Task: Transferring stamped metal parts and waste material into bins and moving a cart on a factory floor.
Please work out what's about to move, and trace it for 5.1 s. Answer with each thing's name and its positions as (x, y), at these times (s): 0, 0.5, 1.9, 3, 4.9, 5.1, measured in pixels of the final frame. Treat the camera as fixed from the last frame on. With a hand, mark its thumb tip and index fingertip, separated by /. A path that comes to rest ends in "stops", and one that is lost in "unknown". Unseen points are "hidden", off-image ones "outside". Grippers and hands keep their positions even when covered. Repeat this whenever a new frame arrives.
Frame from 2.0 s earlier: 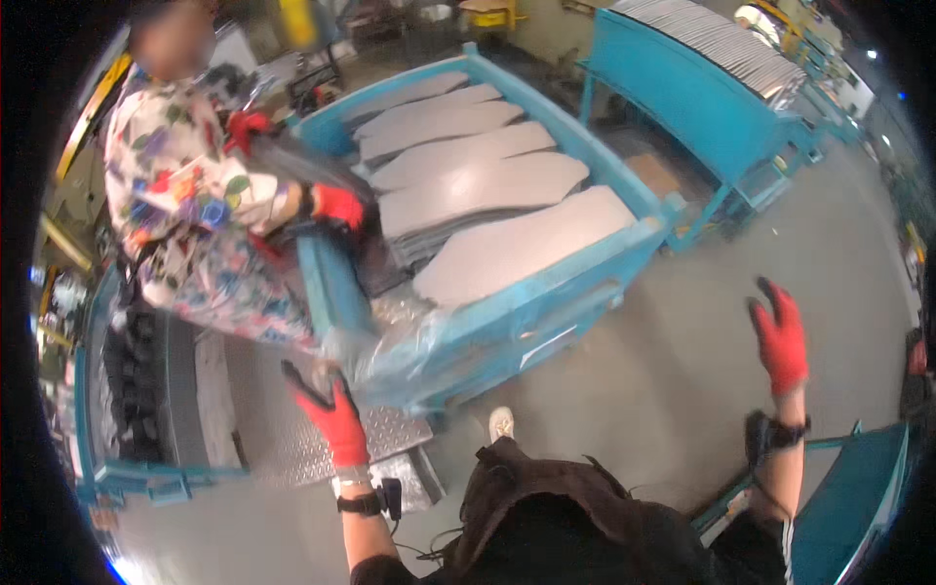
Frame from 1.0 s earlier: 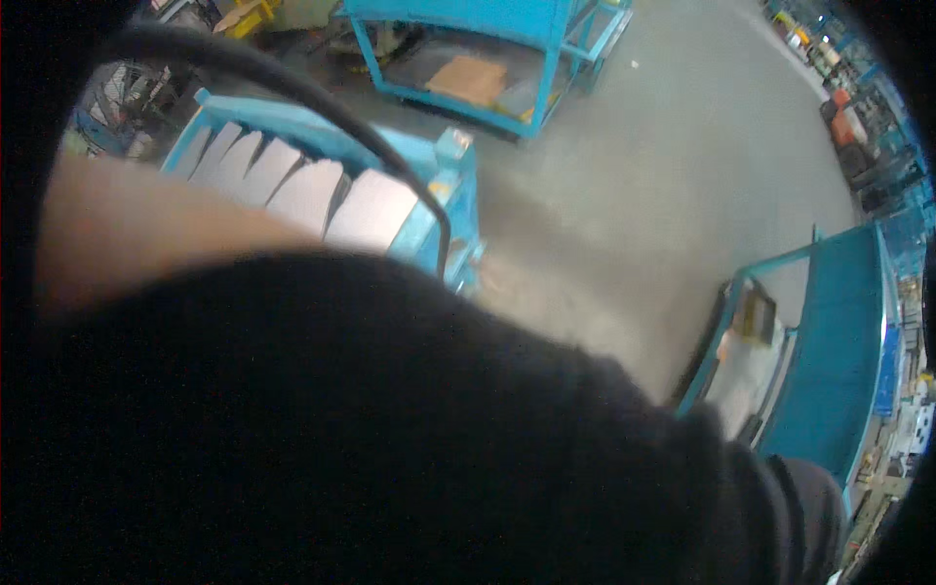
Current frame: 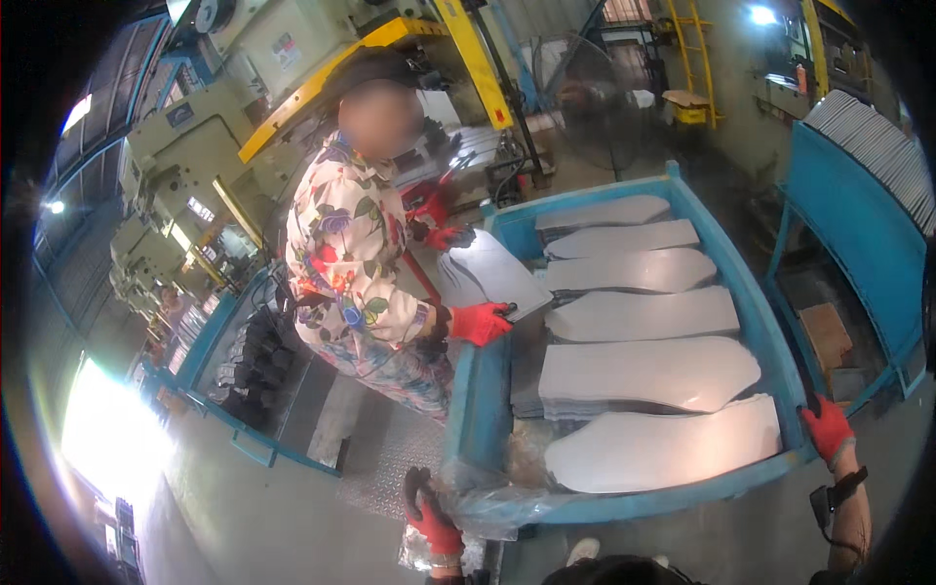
left hand: (422, 495)/(411, 474) (403, 506)/(392, 488) (417, 498)/(409, 480) (422, 500)/(409, 482) (404, 504)/(401, 483) (406, 501)/(405, 481)
right hand: (807, 410)/(820, 388) (811, 441)/(822, 414) (818, 412)/(825, 393) (818, 417)/(825, 398) (824, 422)/(826, 402) (826, 419)/(828, 399)

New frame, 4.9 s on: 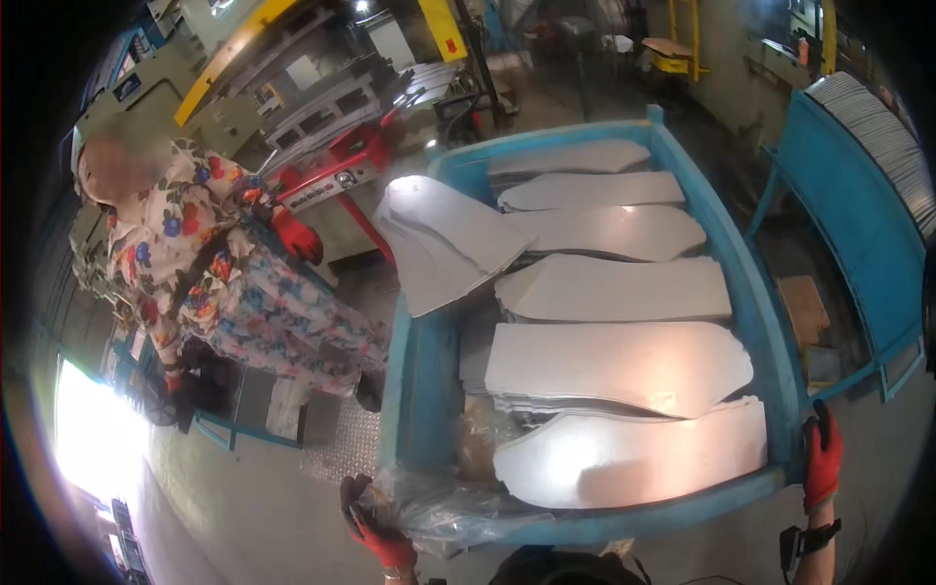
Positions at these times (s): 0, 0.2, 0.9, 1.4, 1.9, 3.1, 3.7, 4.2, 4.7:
left hand: (353, 510)/(350, 482) (354, 508)/(353, 480) (369, 498)/(361, 477) (376, 487)/(359, 470) stops
right hand: (815, 428)/(819, 405) (817, 425)/(821, 402) (807, 417)/(816, 395) (810, 402)/(815, 381) (810, 391)/(820, 379) (810, 389)/(816, 376) (810, 402)/(813, 384) stops

